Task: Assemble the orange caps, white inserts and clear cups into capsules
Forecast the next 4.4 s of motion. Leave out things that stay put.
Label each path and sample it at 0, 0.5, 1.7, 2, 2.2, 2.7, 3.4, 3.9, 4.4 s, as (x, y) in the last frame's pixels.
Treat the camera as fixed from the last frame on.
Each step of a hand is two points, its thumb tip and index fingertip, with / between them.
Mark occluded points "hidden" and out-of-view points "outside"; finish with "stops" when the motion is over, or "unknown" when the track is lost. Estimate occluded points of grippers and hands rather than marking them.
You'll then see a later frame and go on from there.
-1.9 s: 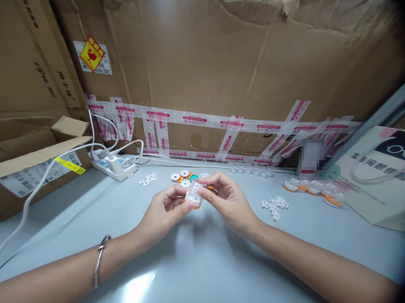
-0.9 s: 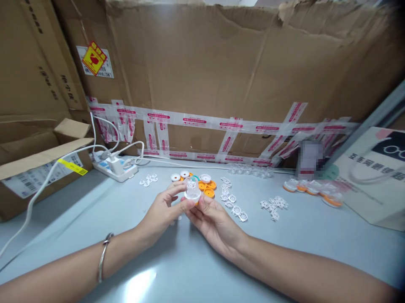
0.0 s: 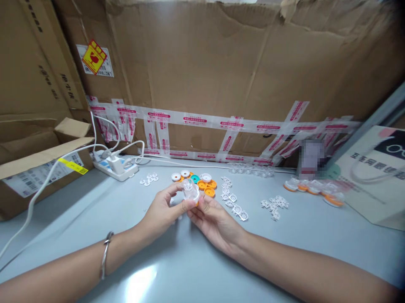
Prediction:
clear capsule with orange cap: (191, 193) (190, 191) (195, 199) (194, 197) (195, 200) (273, 169) (281, 184) hidden hidden
left hand: (195, 199)/(196, 189) (194, 198)/(194, 189) (201, 204)/(197, 208) (197, 204)/(199, 196) (198, 209)/(200, 190) (191, 205)/(199, 195) (178, 182)/(183, 178) (191, 199)/(198, 195) (151, 175)/(150, 179)
right hand: (199, 197)/(195, 193) (198, 197)/(190, 193) (206, 194)/(191, 207) (204, 190)/(190, 198) (193, 196)/(193, 188) (269, 165)/(273, 166) (280, 182)/(283, 180) (268, 169)/(267, 164) (262, 173)/(258, 169)

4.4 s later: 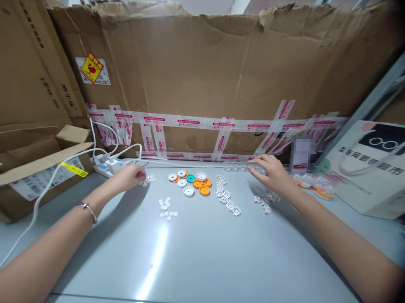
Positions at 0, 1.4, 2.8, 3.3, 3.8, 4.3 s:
white round insert: (182, 183) (182, 183) (182, 183) (181, 182) (191, 169) (203, 211)
left hand: (146, 175)/(146, 178) (167, 184)/(167, 187) (141, 197)/(142, 201) stops
right hand: (249, 168)/(246, 165) (225, 187)/(220, 189) (197, 194)/(193, 193) (175, 184)/(181, 180) (188, 175)/(186, 171) (203, 217)/(200, 202)

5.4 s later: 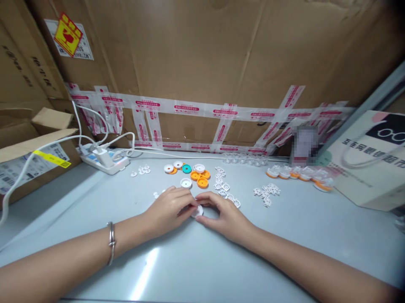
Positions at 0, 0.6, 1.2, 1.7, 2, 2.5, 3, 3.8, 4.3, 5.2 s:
tiny white disc: (167, 207) (167, 207) (167, 207) (167, 207) (167, 207) (167, 207) (167, 207) (174, 206) (193, 209) (194, 208)
left hand: (195, 208)/(194, 210) (191, 215)/(200, 218) (188, 207)/(200, 208) (187, 213)/(202, 211) (188, 213)/(201, 213) (186, 213)/(201, 212) (176, 190)/(185, 189) (172, 206)/(174, 208) (191, 208)/(193, 210) (188, 207)/(194, 210)
right hand: (198, 218)/(194, 201) (199, 218)/(196, 203) (200, 215)/(197, 203) (201, 214)/(199, 210) (201, 213)/(198, 211) (201, 214)/(197, 212) (201, 214)/(199, 212) (200, 217)/(197, 203) stops

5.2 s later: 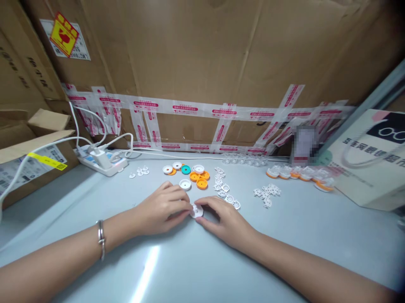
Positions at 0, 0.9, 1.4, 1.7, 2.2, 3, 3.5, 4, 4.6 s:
tiny white disc: hidden (165, 209) (175, 208) (193, 219) (200, 241) (196, 213) hidden hidden hidden
left hand: (186, 209)/(193, 212) (164, 213)/(166, 212) (176, 208)/(175, 211) (197, 221)/(188, 213) (200, 243)/(190, 226) (175, 215)/(191, 216) stops
right hand: (199, 217)/(194, 207) (201, 218)/(196, 204) (217, 210)/(208, 209) (208, 234)/(194, 228) (220, 262)/(192, 254) (207, 211)/(199, 211) (206, 212)/(198, 210) (207, 210)/(197, 211) (208, 208)/(200, 210)

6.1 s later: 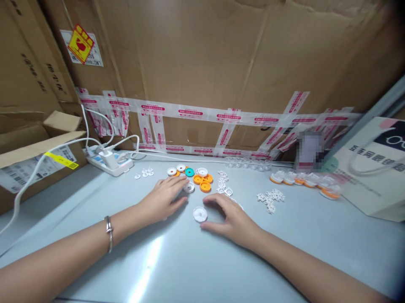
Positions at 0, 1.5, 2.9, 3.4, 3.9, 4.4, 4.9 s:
white round insert: (200, 215) (200, 215) (202, 218) (203, 219) stops
orange cap: (206, 187) (202, 209) (199, 210) (201, 214) (202, 217) (202, 219) (204, 217)
left hand: (185, 198)/(191, 183) (201, 201)/(198, 206) (197, 220)/(206, 207) (197, 218)/(211, 211) (197, 216)/(212, 221) (195, 215)/(209, 224) (199, 226)/(210, 223)
right hand: (203, 223)/(203, 203) (206, 207)/(205, 210) (200, 227)/(200, 215) (200, 229)/(200, 216) (199, 229)/(202, 214) (199, 231)/(201, 214) (204, 225)/(202, 213)

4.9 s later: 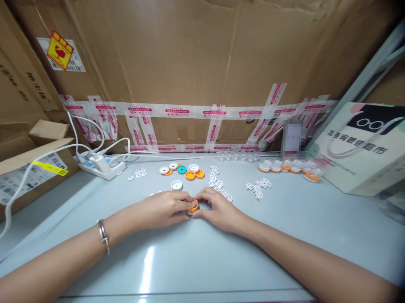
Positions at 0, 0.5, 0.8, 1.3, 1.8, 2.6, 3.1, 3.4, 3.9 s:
white round insert: (192, 211) (190, 202) (189, 203) (198, 196) (197, 192) (197, 198) hidden hidden hidden
orange cap: (193, 207) (191, 197) (190, 198) (198, 193) (194, 192) (194, 199) (189, 202) (186, 207) (187, 205)
left hand: (188, 216)/(198, 212) (189, 203)/(196, 196) (186, 205)/(196, 196) (193, 200)/(205, 191) (190, 198)/(200, 184) (190, 202)/(199, 199) (189, 208)/(197, 200) (185, 212)/(193, 205) (187, 213)/(195, 196)
right hand: (193, 215)/(191, 205) (192, 204)/(189, 195) (194, 202)/(187, 193) (201, 193)/(197, 190) (202, 191)/(197, 190) (199, 191)/(193, 195) (195, 202)/(188, 205) (239, 175)/(240, 177) (244, 185)/(250, 184)

